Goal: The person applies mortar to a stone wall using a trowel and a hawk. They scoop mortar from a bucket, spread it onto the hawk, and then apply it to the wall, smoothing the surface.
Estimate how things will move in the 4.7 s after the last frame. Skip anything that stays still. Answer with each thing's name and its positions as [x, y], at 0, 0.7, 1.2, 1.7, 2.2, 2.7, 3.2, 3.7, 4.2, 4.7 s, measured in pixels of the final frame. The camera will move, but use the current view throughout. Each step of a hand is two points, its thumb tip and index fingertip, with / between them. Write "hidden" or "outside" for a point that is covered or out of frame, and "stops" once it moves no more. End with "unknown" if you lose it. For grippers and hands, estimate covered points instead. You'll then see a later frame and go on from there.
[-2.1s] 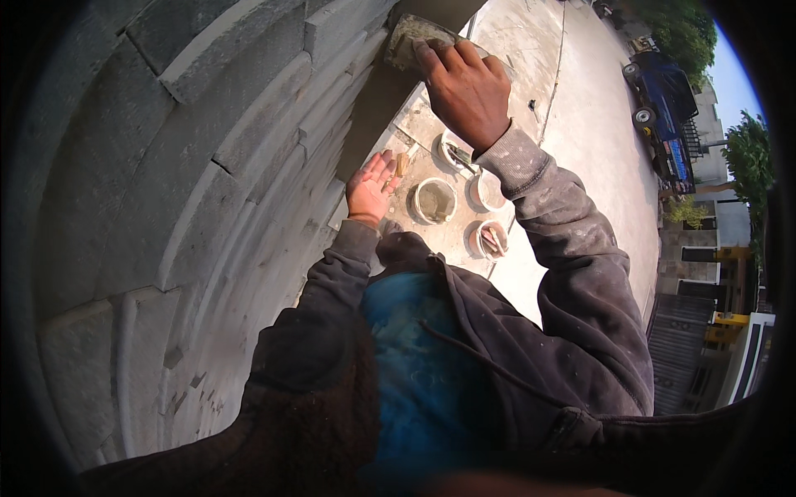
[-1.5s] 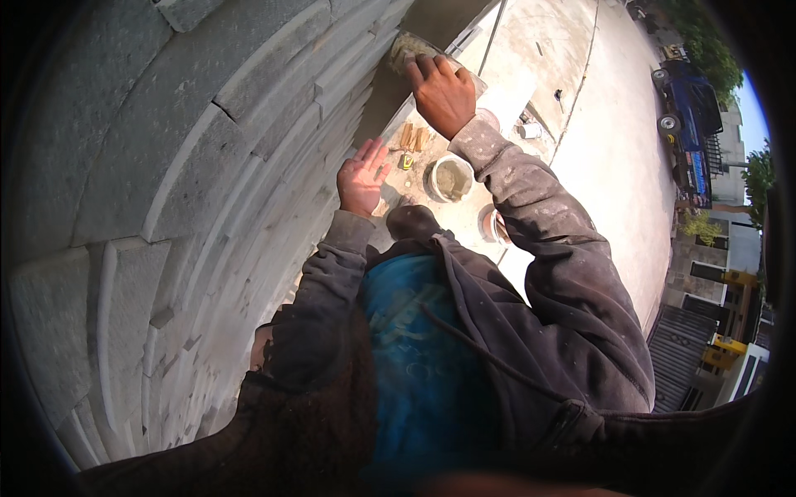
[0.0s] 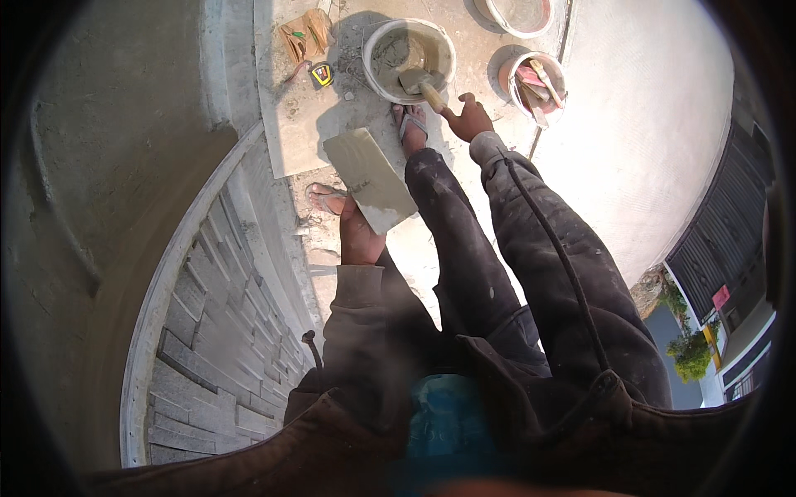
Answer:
rectangular plastering float with wooden handle: [369, 180] [390, 78] [391, 93] [380, 83] [391, 95] [382, 83] [383, 78] [388, 81] [385, 72] [386, 81]
metal trowel with wooden handle: [420, 84] [448, 107] [441, 93] [435, 98] [425, 83] [432, 90] [465, 116] [444, 131] [445, 103] [434, 106]
left hand: [357, 193]/[369, 173] [407, 87]/[377, 73] [404, 105]/[372, 87] [398, 92]/[355, 67] [405, 110]/[380, 91] [403, 94]/[375, 86] [396, 77]/[367, 71] [404, 83]/[376, 76] [388, 76]/[361, 52] [400, 88]/[378, 71]
right hand: [436, 112]/[461, 101] [453, 154]/[458, 137] [442, 146]/[446, 127] [438, 142]/[444, 125] [434, 136]/[437, 115] [449, 113]/[432, 131] [466, 162]/[461, 159] [435, 185]/[446, 163] [454, 144]/[459, 130] [439, 156]/[446, 135]

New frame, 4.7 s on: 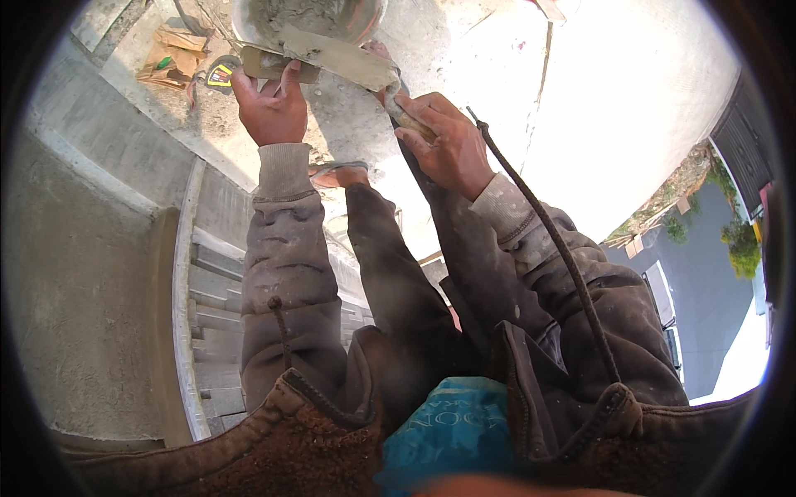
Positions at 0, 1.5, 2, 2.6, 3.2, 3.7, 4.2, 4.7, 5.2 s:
rectangular plastering float with wooden handle: [276, 65] [270, 86] [278, 114] [319, 112] [290, 135] [266, 117] [307, 120] [264, 102] [262, 89]
metal trowel with wooden handle: [357, 68] [361, 77] [395, 76] [373, 31] [331, 75] [395, 46] [366, 14] [387, 13] [365, 31]
left hand: [299, 63]/[259, 57] [286, 94]/[252, 84] [283, 128]/[246, 120] [312, 136]/[312, 118] [261, 112]/[265, 91] [253, 93]/[260, 64] [267, 127]/[279, 105] [245, 118]/[245, 101] [255, 105]/[230, 90]
right hand: [402, 132]/[401, 97] [403, 137]/[405, 103] [431, 135]/[432, 108] [426, 82]/[421, 55] [416, 85]/[409, 111] [448, 100]/[449, 96] [409, 54]/[410, 39] [408, 82]/[417, 59] [406, 71]/[414, 54]

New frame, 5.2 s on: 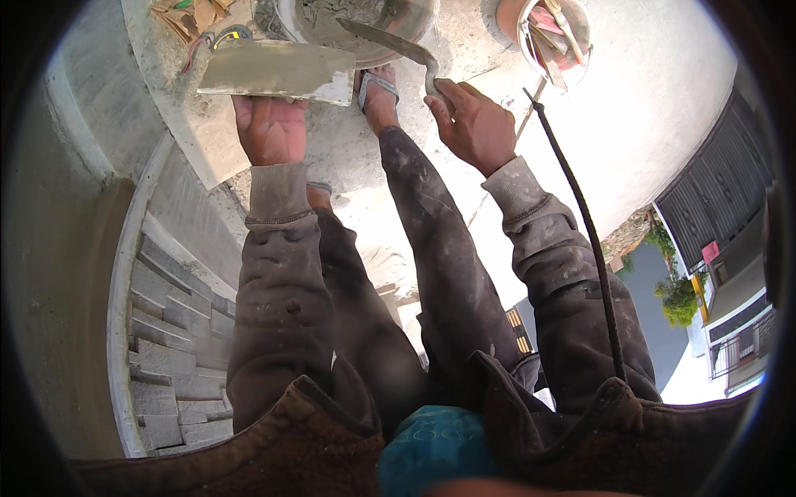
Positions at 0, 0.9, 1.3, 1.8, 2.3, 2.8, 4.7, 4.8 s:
rectangular plastering float with wooden handle: [279, 71] [315, 93] [317, 101] [305, 110] [284, 129] [287, 226] [152, 205] [150, 204]
metal trowel with wooden handle: [404, 48] [378, 30] [415, 51] [424, 65] [395, 48] [343, 40] hidden hidden
left hand: [268, 85]/[242, 60] [290, 94]/[292, 78] [298, 94]/[308, 83] [297, 105]/[310, 92] [269, 130]/[284, 110] [276, 239]/[284, 209] [140, 225]/[131, 209] [139, 224]/[131, 209]
right hand: [432, 100]/[441, 86] [402, 39]/[407, 31] [441, 103]/[443, 76] [450, 102]/[453, 83] [440, 75]/[441, 89] [358, 82]/[366, 68] [119, 231]/[118, 218] [119, 231]/[118, 219]

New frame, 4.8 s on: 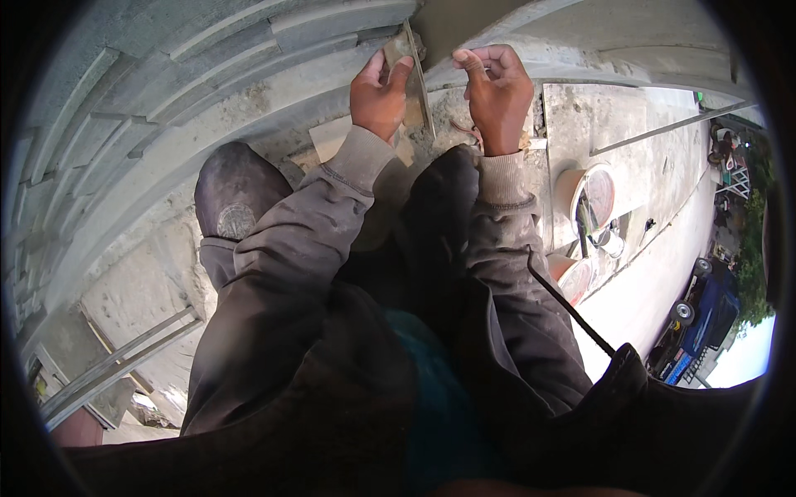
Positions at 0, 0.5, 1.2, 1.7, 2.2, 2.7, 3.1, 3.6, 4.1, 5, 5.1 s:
rectangular plastering float with wooden handle: [410, 78] [400, 93] [407, 76] [398, 84] [415, 75] [392, 82] [398, 80] [415, 66] [422, 24] [407, 69] [417, 67]
left hand: [408, 58]/[400, 46] [396, 68]/[392, 53] [398, 55]/[401, 46] [386, 65]/[390, 59] [409, 59]/[396, 44] [380, 65]/[376, 59] [388, 63]/[390, 58] [405, 46]/[405, 32] [423, 32]/outside [401, 45]/[394, 35] [406, 42]/[401, 34]
right hand: [459, 52]/[469, 60] [461, 55]/[470, 63] [448, 57]/[458, 62] [447, 56]/[456, 62] [446, 57]/[456, 62] [448, 88]/[455, 93] [459, 159]/[462, 164] [450, 168]/[454, 171] [446, 166]/[451, 171] [414, 173]/[421, 174] [412, 171]/[420, 173]

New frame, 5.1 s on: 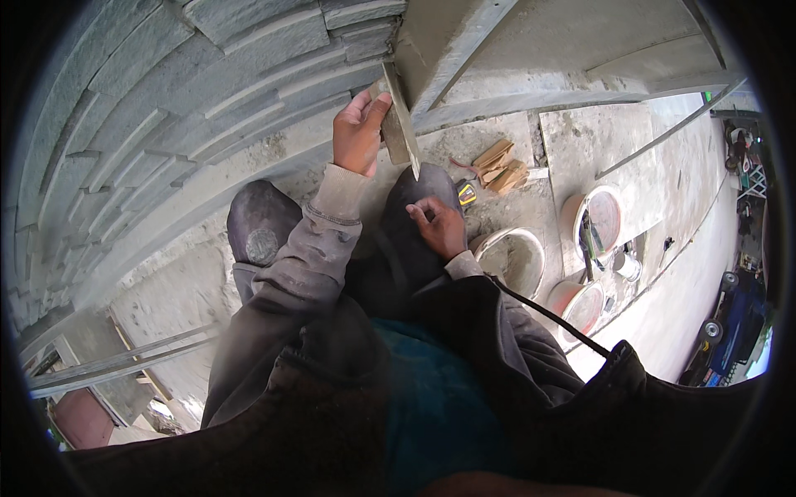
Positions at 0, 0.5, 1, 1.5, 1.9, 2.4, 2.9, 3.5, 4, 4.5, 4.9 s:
rectangular plastering float with wooden handle: [398, 118] [403, 103] [408, 89] [376, 86] [383, 76] [404, 99] [391, 55] [384, 60] [411, 87] [410, 30] [386, 35]
left hand: [385, 98]/[384, 90] [388, 76]/[393, 68] [397, 63]/[391, 47] [368, 93]/[356, 56] [377, 74]/[367, 45] [392, 106]/[387, 71] [388, 57]/[375, 23] [379, 67]/[364, 29] [393, 97]/[388, 53] [409, 31]/outside [381, 52]/[356, 1]

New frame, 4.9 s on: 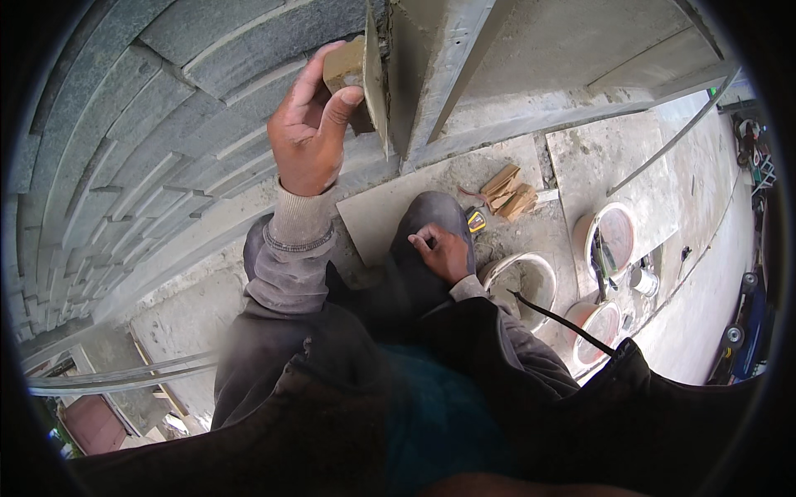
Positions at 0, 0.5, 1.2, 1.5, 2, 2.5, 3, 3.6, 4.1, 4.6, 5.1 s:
rectangular plastering float with wooden handle: [367, 81] [395, 89] [404, 4] [372, 43] [386, 27] outside outside outside hidden hidden hidden
left hand: [363, 99]/[338, 49] [385, 104]/[369, 50] outside [374, 64]/outside [376, 26]/outside outside outside outside unknown

